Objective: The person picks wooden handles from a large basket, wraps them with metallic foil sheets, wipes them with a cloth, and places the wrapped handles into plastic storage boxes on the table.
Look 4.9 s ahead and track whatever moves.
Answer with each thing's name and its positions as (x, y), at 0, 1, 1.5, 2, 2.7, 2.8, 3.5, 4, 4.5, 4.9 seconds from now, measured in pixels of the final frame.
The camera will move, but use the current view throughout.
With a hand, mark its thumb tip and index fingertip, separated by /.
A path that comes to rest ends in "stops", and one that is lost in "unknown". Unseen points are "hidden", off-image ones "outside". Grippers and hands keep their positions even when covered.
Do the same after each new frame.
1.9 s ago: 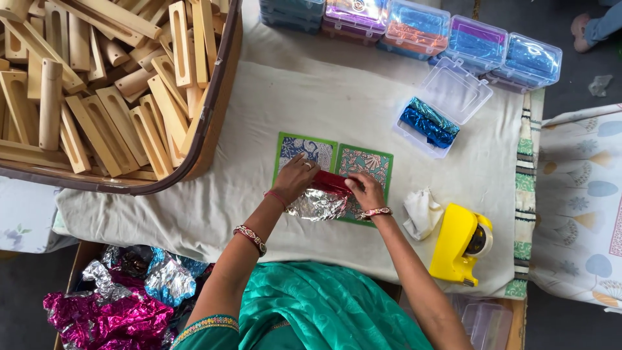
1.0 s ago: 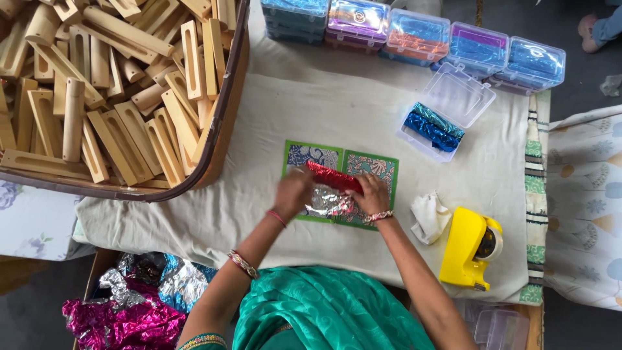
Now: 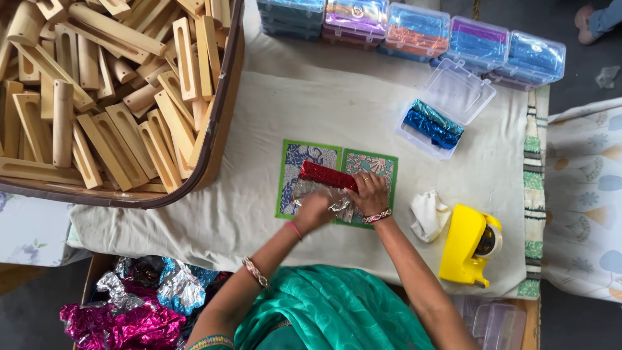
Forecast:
red metallic foil roll: (328, 180) (334, 185) (334, 183) (334, 184) (332, 190) (333, 190) (333, 202) (325, 203) (391, 169) (429, 140)
left hand: (337, 212)/(342, 201) (318, 182)/(322, 169) (320, 177)/(319, 169) (317, 189)/(320, 171) (314, 190)/(314, 174) (313, 193)/(313, 178) (311, 203)/(316, 189) (309, 204)/(313, 190) (308, 194)/(301, 179) (307, 195)/(301, 181)
right hand: (344, 189)/(355, 174) (343, 193)/(351, 177) (343, 192)/(353, 178) (344, 196)/(352, 178) (349, 197)/(354, 184) (347, 200)/(353, 186) (358, 220)/(363, 199) (342, 215)/(341, 196) (400, 185)/(405, 169) (438, 158)/(444, 140)

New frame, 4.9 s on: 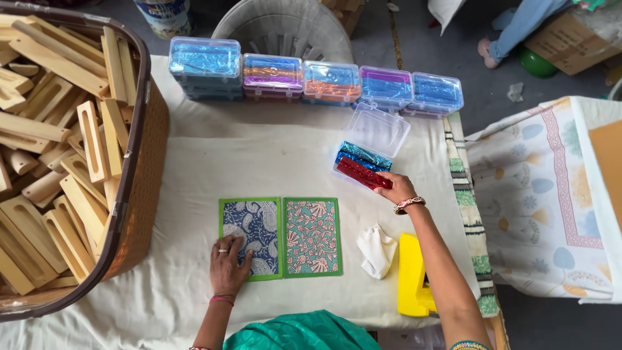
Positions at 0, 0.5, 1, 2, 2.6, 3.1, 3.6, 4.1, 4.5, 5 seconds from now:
red metallic foil roll: (364, 174) (358, 174) (364, 194) (359, 178) (368, 181) stops
left hand: (250, 251)/(241, 238) (258, 244)/(246, 231) (353, 209)/(357, 179) (332, 174)/(330, 169) (340, 175)/(349, 168) (339, 176)/(347, 165) (341, 179)/(349, 167) (343, 179)/(340, 159) (343, 184)/(340, 164) (338, 177)/(337, 165)
right hand: (375, 189)/(378, 171) (371, 189)/(371, 172) (378, 204)/(377, 186) (372, 192)/(371, 174) (387, 191)/(395, 172) (385, 189)/(389, 187) (383, 196)/(394, 179) (387, 193)/(390, 186) stops

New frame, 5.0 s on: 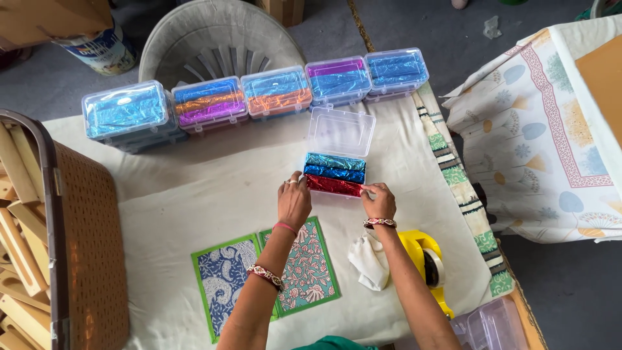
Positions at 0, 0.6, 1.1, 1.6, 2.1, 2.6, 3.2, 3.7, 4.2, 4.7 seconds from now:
left hand: (306, 190)/(303, 177) (311, 192)/(310, 172) (312, 200)/(307, 175) (306, 197)/(297, 180) (311, 208)/(297, 180) (312, 212)/(296, 180) (311, 213)/(295, 181) stops
right hand: (362, 190)/(363, 186) (365, 188)/(366, 184) (366, 185)/(370, 182) (338, 183)/(337, 175) (313, 187)/(304, 181) (309, 183)/(305, 173) (329, 178)/(329, 170) (358, 193)/(359, 184) (361, 186)/(360, 182) (369, 128)/(381, 119)

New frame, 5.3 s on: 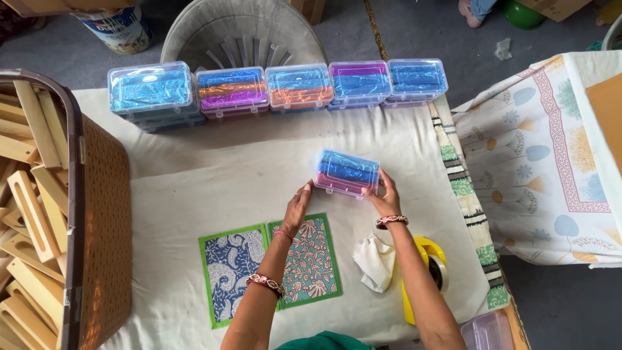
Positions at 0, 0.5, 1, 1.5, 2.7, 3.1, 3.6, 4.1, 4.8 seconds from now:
red metallic foil roll: (343, 185) (346, 185) (336, 204) (305, 246) (300, 262) (303, 266) (304, 266) (291, 265) hidden
clear plastic hinged box: (347, 173) (348, 174) (336, 193) (304, 230) (299, 245) (303, 248) (305, 248) (292, 254) (282, 255)
left hand: (310, 187)/(310, 179) (318, 179)/(314, 181) (304, 200)/(301, 201) (277, 243)/(273, 231) (281, 270)/(256, 243) (291, 284)/(267, 248) (292, 287)/(276, 253) (281, 282)/(264, 254) (270, 271)/(253, 247)
right hand: (364, 189)/(380, 168) (361, 190)/(373, 177) (356, 202)/(364, 188) (331, 237)/(333, 228) (326, 252)/(335, 234) (332, 253)/(344, 228) (335, 255)/(346, 230) (321, 250)/(328, 231) (288, 270)/(277, 248)

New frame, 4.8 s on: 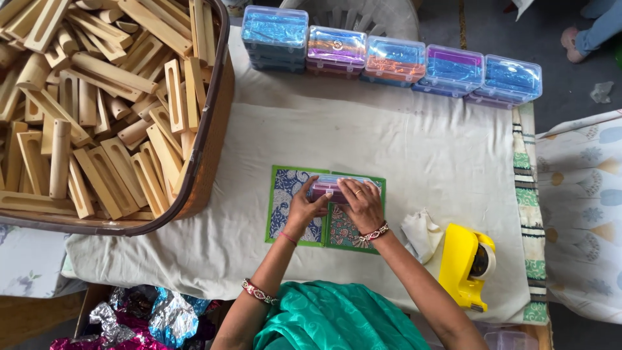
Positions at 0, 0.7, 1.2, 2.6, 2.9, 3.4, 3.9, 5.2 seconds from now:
clear plastic hinged box: (340, 189) (335, 178) (337, 176) (348, 179) (348, 178) (348, 176) (348, 176) (364, 64)
left hand: (329, 196)/(316, 176) (327, 188)/(331, 166) (330, 185)/(332, 162) (351, 189)/(355, 168) (352, 188)/(355, 167) (351, 188)/(355, 166) (351, 188)/(355, 166) (300, 198)/(289, 184)
right hand: (339, 206)/(338, 181) (339, 191)/(330, 174) (343, 182)/(331, 174) (366, 192)/(374, 169) (362, 191)/(370, 168) (363, 177)/(366, 170) (371, 181)/(374, 171) (390, 83)/(389, 78)

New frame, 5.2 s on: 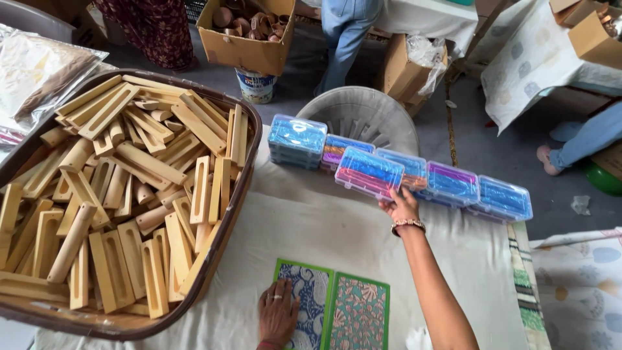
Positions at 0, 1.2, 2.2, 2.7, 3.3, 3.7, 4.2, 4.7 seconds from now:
red metallic foil roll: (365, 182) (344, 153) (349, 156) hidden hidden hidden hidden hidden
clear plastic hinged box: (369, 174) (349, 144) (352, 152) stops
white wiping cloth: (419, 340) (419, 340) (419, 340) (419, 340) (420, 337) (424, 329) (402, 305) (393, 317)
left hand: (297, 297)/(288, 280) (299, 304)/(289, 286) (298, 297)/(288, 278) (276, 316)/(279, 295) (243, 335)/(249, 316) outside/(246, 326) outside/(255, 332) outside/(279, 337)
right hand: (392, 190)/(391, 185) (347, 169)/(357, 146) (329, 334)/(332, 311) outside/(355, 334) outside/(414, 339) (412, 349)/(421, 330) (403, 323)/(410, 305) (382, 335)/(390, 323)

